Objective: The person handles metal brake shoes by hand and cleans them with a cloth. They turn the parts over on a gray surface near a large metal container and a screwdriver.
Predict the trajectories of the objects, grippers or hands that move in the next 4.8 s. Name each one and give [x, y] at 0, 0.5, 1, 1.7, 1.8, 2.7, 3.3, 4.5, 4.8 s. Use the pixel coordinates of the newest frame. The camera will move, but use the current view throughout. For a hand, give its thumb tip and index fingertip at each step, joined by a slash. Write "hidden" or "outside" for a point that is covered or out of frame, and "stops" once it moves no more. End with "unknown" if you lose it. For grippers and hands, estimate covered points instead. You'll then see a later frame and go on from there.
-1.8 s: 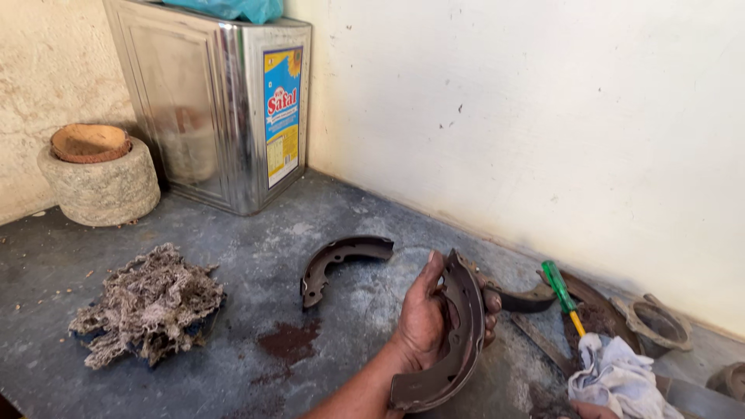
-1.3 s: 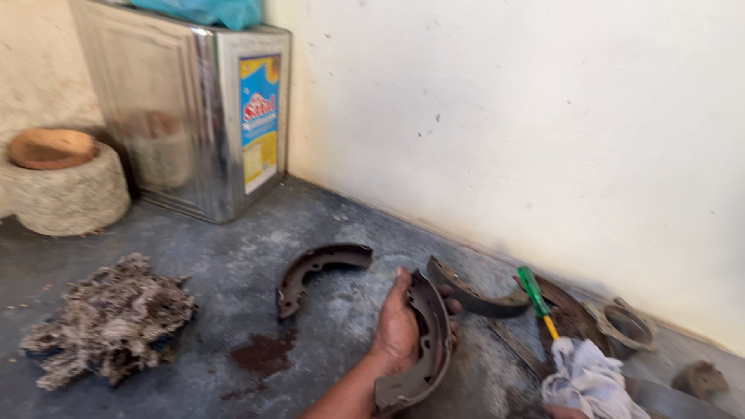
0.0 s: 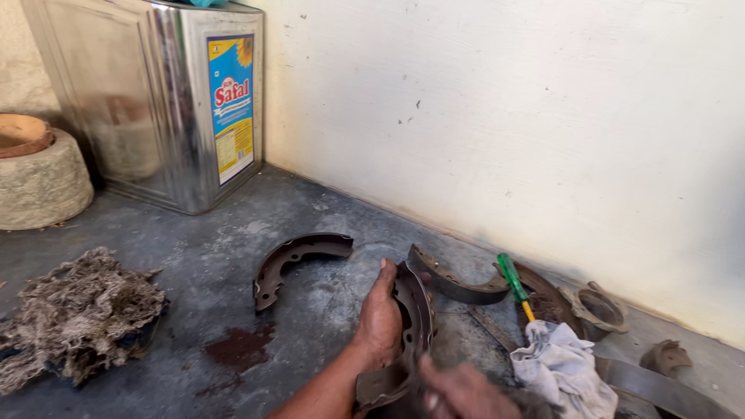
curved dark metal brake shoe: [416, 340] [413, 329] [411, 331] [405, 328] [403, 329] [406, 334] [415, 321] [424, 329] [426, 330]
dark gray stringy rag: [518, 405] [487, 399] [490, 409] [462, 407] [466, 405] [465, 417] [413, 409] [440, 412] [470, 401]
left hand: [382, 258]/[429, 280] [372, 256]/[419, 274] [374, 255]/[418, 284] [365, 261]/[406, 276] [365, 262]/[404, 278] [369, 258]/[400, 278] [377, 252]/[410, 274] [437, 268]/[433, 263] [437, 264]/[433, 264]
right hand: [437, 381]/[425, 361] [395, 402]/[392, 367] [419, 399]/[403, 355] outside/[365, 384] outside/[356, 394] outside/[356, 418] [406, 393]/[418, 361] [454, 396]/[448, 360] [510, 366]/[493, 344]

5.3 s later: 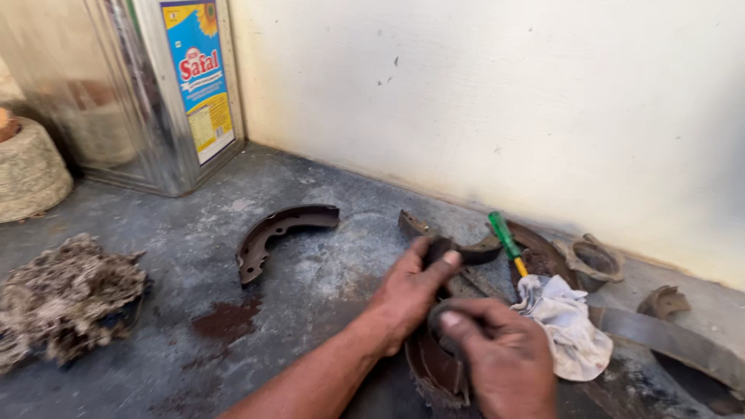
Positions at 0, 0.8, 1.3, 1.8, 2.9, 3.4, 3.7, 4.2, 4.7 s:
curved dark metal brake shoe: [424, 340] [432, 324] [437, 326] [445, 311] [441, 366] [444, 347] [433, 331] [501, 294] [485, 302]
dark gray stringy rag: [448, 378] [487, 359] [473, 356] [459, 361] [482, 353] [526, 360] [515, 353] [534, 347] [497, 365]
left hand: [459, 251]/[440, 232] [444, 245]/[472, 261] [451, 248]/[471, 275] [452, 242]/[473, 281] [481, 275]/[479, 301] [485, 277]/[487, 324] [505, 254]/[501, 250] [532, 331]/[509, 279] [509, 338]/[491, 295]
right hand: [449, 320]/[447, 312] [512, 332]/[509, 304] [489, 312]/[493, 299] [459, 341]/[461, 327] [487, 313]/[509, 301] [569, 303]/[577, 300] [570, 300]/[570, 291] [577, 304]/[585, 285] [520, 319]/[520, 307]

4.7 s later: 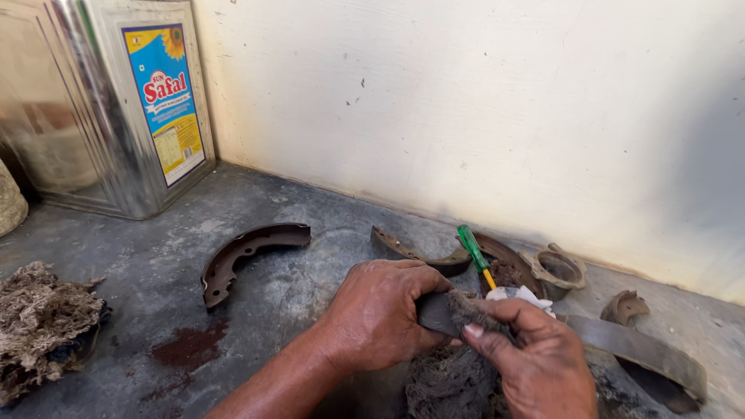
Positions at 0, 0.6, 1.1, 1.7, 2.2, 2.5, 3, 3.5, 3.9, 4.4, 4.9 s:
curved dark metal brake shoe: [435, 312] [444, 320] [435, 318] [433, 310] [437, 320] [441, 313] [426, 301] [422, 284] [437, 311] [441, 333] [416, 282]
dark gray stringy rag: [454, 372] [486, 379] [452, 382] [435, 369] [433, 371] [461, 373] [417, 368] [429, 378] [449, 371] [433, 388] [441, 381]
left hand: [457, 346]/[441, 304] [439, 340]/[443, 301] [441, 343]/[435, 299] [429, 330]/[439, 292] [432, 333]/[437, 308] [434, 339]/[439, 300] [435, 318]/[427, 285] [428, 303]/[421, 268] [433, 323]/[435, 290] [440, 348]/[446, 310] [416, 302]/[404, 270]
right hand: [474, 325]/[474, 314] [507, 309]/[504, 295] [465, 314]/[462, 302] [467, 319]/[469, 301] [464, 302]/[459, 301] [517, 305]/[515, 296] [444, 328]/[453, 277] [453, 366]/[442, 330] [493, 316]/[484, 301] [471, 308]/[465, 314] [444, 402]/[453, 352]

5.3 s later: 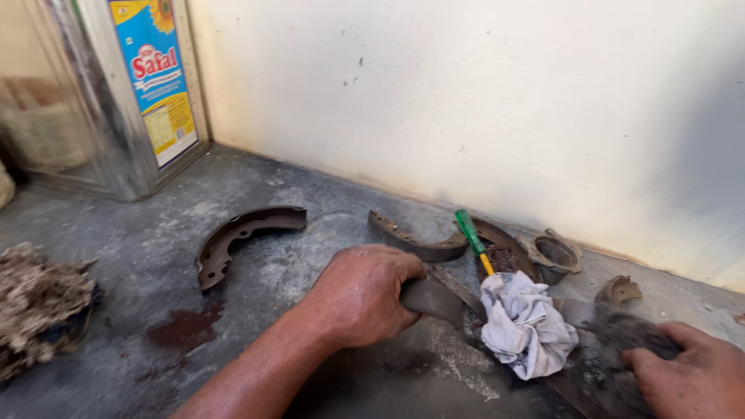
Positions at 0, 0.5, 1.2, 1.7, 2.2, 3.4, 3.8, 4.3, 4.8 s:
curved dark metal brake shoe: [428, 298] [425, 324] [426, 321] [427, 319] [408, 304] [396, 316] [390, 317] [391, 316] [402, 321]
dark gray stringy rag: [615, 361] [601, 372] stops
white cloth: [526, 325] [512, 319] [419, 311] [460, 350] [427, 346] [480, 323] [537, 316] [621, 326] [546, 323]
left hand: [417, 315]/[418, 284] [413, 345]/[418, 303] [406, 324]/[403, 321] [424, 347]/[410, 322] [397, 322]/[408, 297] [411, 248]/[426, 277] [407, 250]/[424, 273] [409, 255]/[415, 281] [415, 261]/[422, 287]
right hand: [617, 350]/[627, 335] [522, 331]/[525, 302] [406, 291]/[408, 260] [478, 304]/[480, 301] [417, 326]/[438, 283] [498, 296]/[512, 279] [584, 297]/[573, 288] [666, 300]/[685, 283] [561, 297]/[574, 280]

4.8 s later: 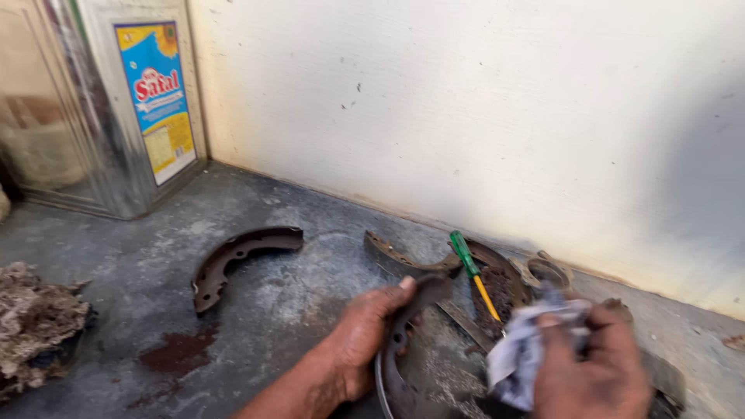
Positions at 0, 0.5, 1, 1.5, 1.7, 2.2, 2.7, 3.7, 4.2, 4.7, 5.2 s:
curved dark metal brake shoe: [393, 343] [396, 378] [387, 379] [378, 381] [383, 380] [397, 314] [412, 287] [413, 296] [401, 315] [388, 359] [379, 376]
white cloth: [530, 349] [422, 320] [420, 318] [443, 310] [452, 305] [431, 325] [425, 335] [418, 356] [412, 354] [453, 353] [431, 331]
left hand: [407, 283]/[413, 309] [408, 285]/[436, 304] [404, 279]/[422, 304] [402, 276]/[416, 301] [402, 279]/[421, 304] [396, 276]/[416, 301] [394, 270]/[417, 293] [395, 278]/[419, 297] [400, 276]/[423, 296] [412, 284]/[427, 306] [418, 289]/[433, 305]
right hand: [548, 321]/[559, 303] [426, 336]/[431, 304] [412, 343]/[415, 304] [385, 371]/[389, 330] [391, 351]/[404, 309] [382, 395]/[398, 306] outside/[402, 319] outside/[391, 366] outside/[387, 354] [441, 357]/[447, 290] [436, 366]/[428, 335]

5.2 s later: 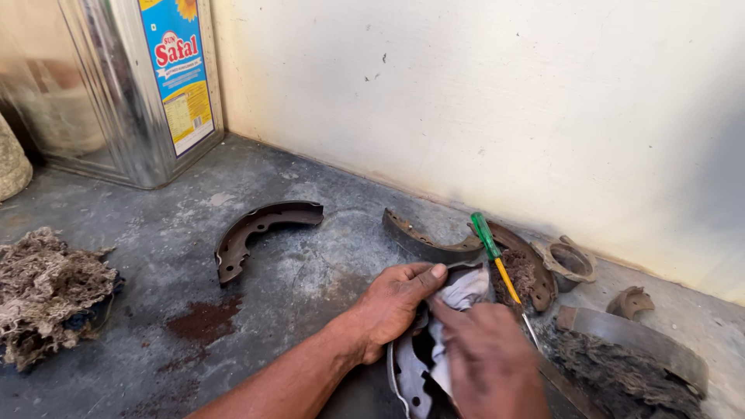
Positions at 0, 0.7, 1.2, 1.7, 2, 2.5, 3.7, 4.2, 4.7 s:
curved dark metal brake shoe: [405, 349] [421, 319] [415, 317] [412, 316] [411, 318] [406, 309] [410, 302] [421, 270] [407, 289]
white cloth: [458, 308] [542, 343] [448, 326] [423, 335] [425, 353] [420, 409] [538, 361] [407, 380] [423, 397]
left hand: [448, 264]/[461, 282] [430, 260]/[454, 276] [421, 256]/[441, 268] [421, 251]/[437, 263] [421, 251]/[439, 263] [400, 240]/[420, 255] [407, 231]/[425, 237] [418, 239]/[426, 240] [405, 233]/[416, 240]
right hand: [462, 343]/[454, 312] [583, 311]/[595, 301] [441, 248]/[445, 224] [426, 350]/[418, 301] [441, 333]/[429, 291] [447, 418]/[435, 414] [580, 345]/[569, 337] [410, 361]/[438, 361] [433, 397]/[450, 377]

